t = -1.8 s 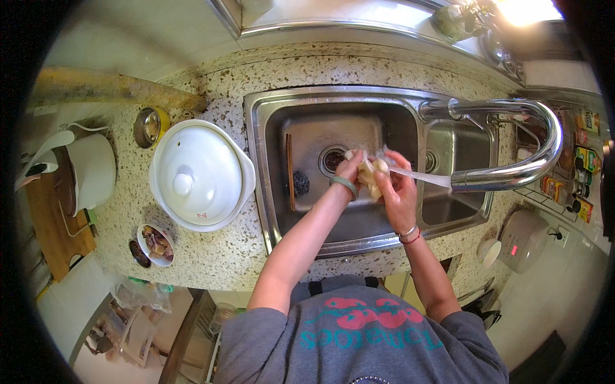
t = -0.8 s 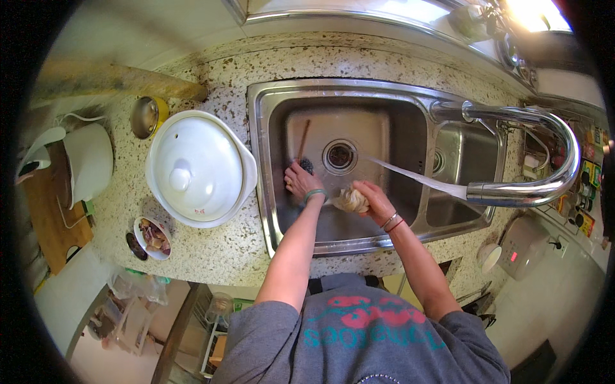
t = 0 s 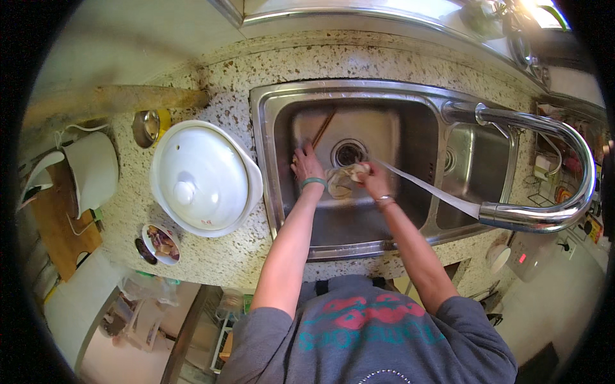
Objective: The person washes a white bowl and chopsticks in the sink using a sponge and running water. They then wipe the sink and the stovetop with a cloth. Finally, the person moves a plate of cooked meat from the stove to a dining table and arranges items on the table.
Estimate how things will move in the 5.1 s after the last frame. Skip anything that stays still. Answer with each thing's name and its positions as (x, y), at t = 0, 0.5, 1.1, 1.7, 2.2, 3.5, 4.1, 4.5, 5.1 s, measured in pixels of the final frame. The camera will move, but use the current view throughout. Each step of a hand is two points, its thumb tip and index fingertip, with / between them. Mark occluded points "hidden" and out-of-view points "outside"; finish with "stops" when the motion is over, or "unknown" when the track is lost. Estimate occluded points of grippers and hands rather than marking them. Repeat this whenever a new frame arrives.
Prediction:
pale yellow dishcloth: (345, 179) (406, 163) (393, 183) (389, 185) (385, 171) (360, 207) (362, 191) (387, 163) (376, 175)
wooden chopsticks: (318, 137) (316, 142) (320, 149) stops
steel wool scrubber: hidden hidden (317, 191) (317, 191) (317, 191) (320, 184) (325, 191) stops
left hand: (314, 158)/(305, 140) (322, 173)/(320, 161) (385, 157)/(391, 168) (400, 198)/(399, 198) (398, 183)/(398, 194) (329, 190)/(315, 182) (354, 176)/(347, 170) (389, 159)/(397, 171) (392, 193)/(384, 195)
right hand: (357, 174)/(358, 167) (417, 171)/(420, 160) (408, 192)/(407, 182) (383, 167)/(375, 153) (402, 151)/(391, 137) (340, 180)/(338, 173) (357, 170)/(355, 162) (396, 141)/(379, 137) (374, 148)/(364, 147)

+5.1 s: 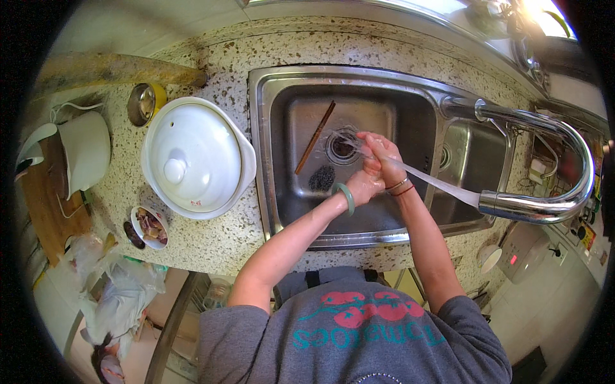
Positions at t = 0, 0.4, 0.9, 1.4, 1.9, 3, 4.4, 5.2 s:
pale yellow dishcloth: (371, 165) (373, 170) (376, 176) (378, 182) (360, 193) (419, 193) (411, 223) (272, 223)
left hand: (386, 185)/(378, 187) (378, 182)/(365, 182) (369, 175)/(362, 177) (375, 188)/(367, 183) (356, 193)/(363, 189) (411, 189)/(396, 175) (402, 233)/(411, 222) (280, 251)/(280, 236)
right hand: (370, 138)/(360, 137) (376, 130)/(373, 147) (384, 133)/(382, 146) (393, 175)/(386, 165) (383, 222)/(389, 206) (413, 210)/(414, 202) (419, 228)/(420, 219) (298, 252)/(289, 238)

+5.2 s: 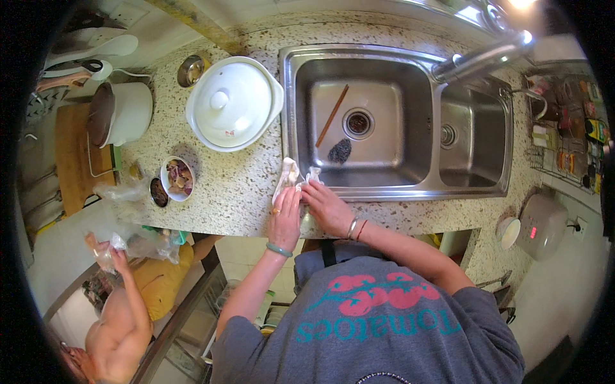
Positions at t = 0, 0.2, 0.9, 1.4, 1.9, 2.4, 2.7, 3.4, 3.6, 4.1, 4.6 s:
pale yellow dishcloth: (292, 179) (278, 164) (267, 107) (322, 82) (385, 14) (301, 29) (347, 7) (313, 12) (301, 49) (468, 126) (493, 110)
left hand: (298, 209)/(298, 191) (300, 203)/(293, 181) (300, 150)/(291, 127) (343, 102)/(343, 86) (415, 72)/(410, 62) (313, 68)/(305, 61) (389, 57)/(384, 43) (346, 71)/(326, 52) (343, 92)/(324, 71) (416, 141)/(412, 125) (468, 139)/(467, 122)
right hand: (315, 209)/(307, 193) (307, 201)/(296, 179) (302, 128)/(296, 105) (392, 92)/(386, 91) (405, 74)/(409, 65) (307, 69)/(307, 63) (367, 56)/(367, 56) (312, 55)/(307, 47) (294, 87)/(290, 79) (421, 155)/(421, 148) (456, 114)/(455, 110)

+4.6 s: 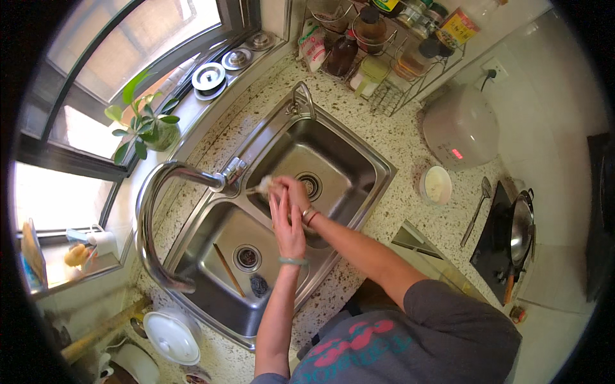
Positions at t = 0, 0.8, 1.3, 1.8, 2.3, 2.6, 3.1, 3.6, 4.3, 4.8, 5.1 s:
pale yellow dishcloth: (268, 186) (244, 196) (334, 256) (374, 216) (403, 212) stops
black power plug and cord: (491, 74) (491, 74) (491, 74) (491, 74) (491, 74) (491, 74) (479, 74) (480, 77) (478, 77) (479, 92) (479, 107)
left hand: (298, 206)/(286, 190) (259, 221)/(244, 211) (337, 274)/(332, 257) (373, 243)/(372, 222) (450, 171)/(447, 161) (495, 107)/(491, 103) (484, 77)/(475, 72) (487, 79)/(482, 73) (489, 80)/(484, 72) (477, 78)/(470, 70) (507, 106)/(498, 90)
right hand: (280, 185)/(277, 181) (246, 209)/(242, 203) (334, 286)/(329, 272) (373, 240)/(367, 229) (478, 167)/(471, 170) (501, 100)/(495, 100) (480, 82)/(475, 83) (480, 83)/(478, 83) (480, 84)/(479, 82) (491, 87)/(486, 88) (509, 112)/(501, 109)

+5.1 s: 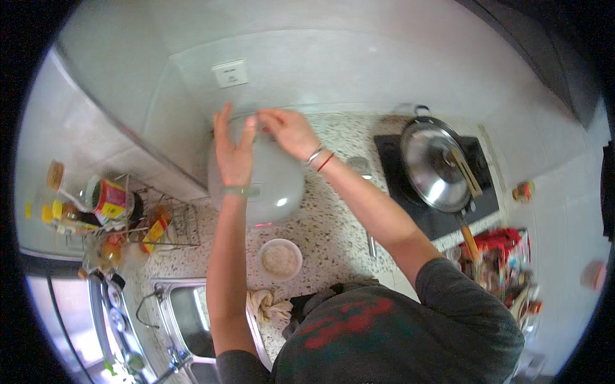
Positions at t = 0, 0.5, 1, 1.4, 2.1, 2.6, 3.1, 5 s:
pale yellow dishcloth: (267, 305) (267, 305) (267, 305) (267, 305) (267, 305) hidden hidden (271, 357)
black power plug and cord: (270, 113) (295, 136) stops
steel wok lid with wooden handle: (437, 165) (437, 165) (436, 164) (430, 160) (413, 188) (261, 327) (214, 324) (213, 323)
left hand: (251, 120)/(235, 107) (383, 184)/(369, 166) (465, 194)/(451, 183) (473, 185)/(467, 180) (477, 250)/(461, 221) (329, 374)/(308, 362) (304, 308)/(293, 299) (264, 360)/(260, 354)
right hand: (267, 116)/(264, 115) (410, 170)/(413, 159) (457, 178)/(467, 169) (454, 170)/(457, 164) (457, 209)/(458, 186) (296, 346)/(290, 319) (228, 339)/(220, 320) (263, 348)/(252, 343)

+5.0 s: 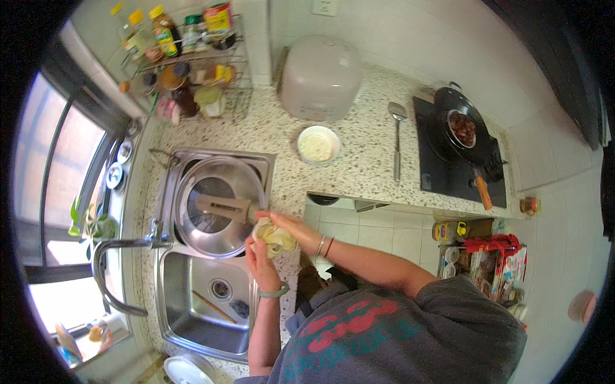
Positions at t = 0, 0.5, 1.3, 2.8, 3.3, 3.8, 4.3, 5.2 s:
pale yellow dishcloth: (274, 236) (252, 290) (216, 300) (279, 256) (406, 210) (419, 185) (398, 162) (387, 97)
metal slotted spatula: (397, 140) (397, 140) (397, 140) (397, 140) (397, 140) (402, 136) (389, 123) (372, 99)
left hand: (263, 242)/(260, 236) (270, 284)/(275, 272) (228, 296)/(225, 293) (229, 271)/(229, 267) (391, 210)/(408, 207) (401, 173)/(397, 161) (385, 159)/(378, 157) (378, 136)/(373, 138)
right hand: (270, 222)/(258, 217) (260, 285)/(247, 275) (192, 307)/(191, 311) (287, 246)/(283, 238) (422, 215)/(409, 209) (421, 188)/(418, 183) (381, 171)/(383, 166) (374, 93)/(378, 87)

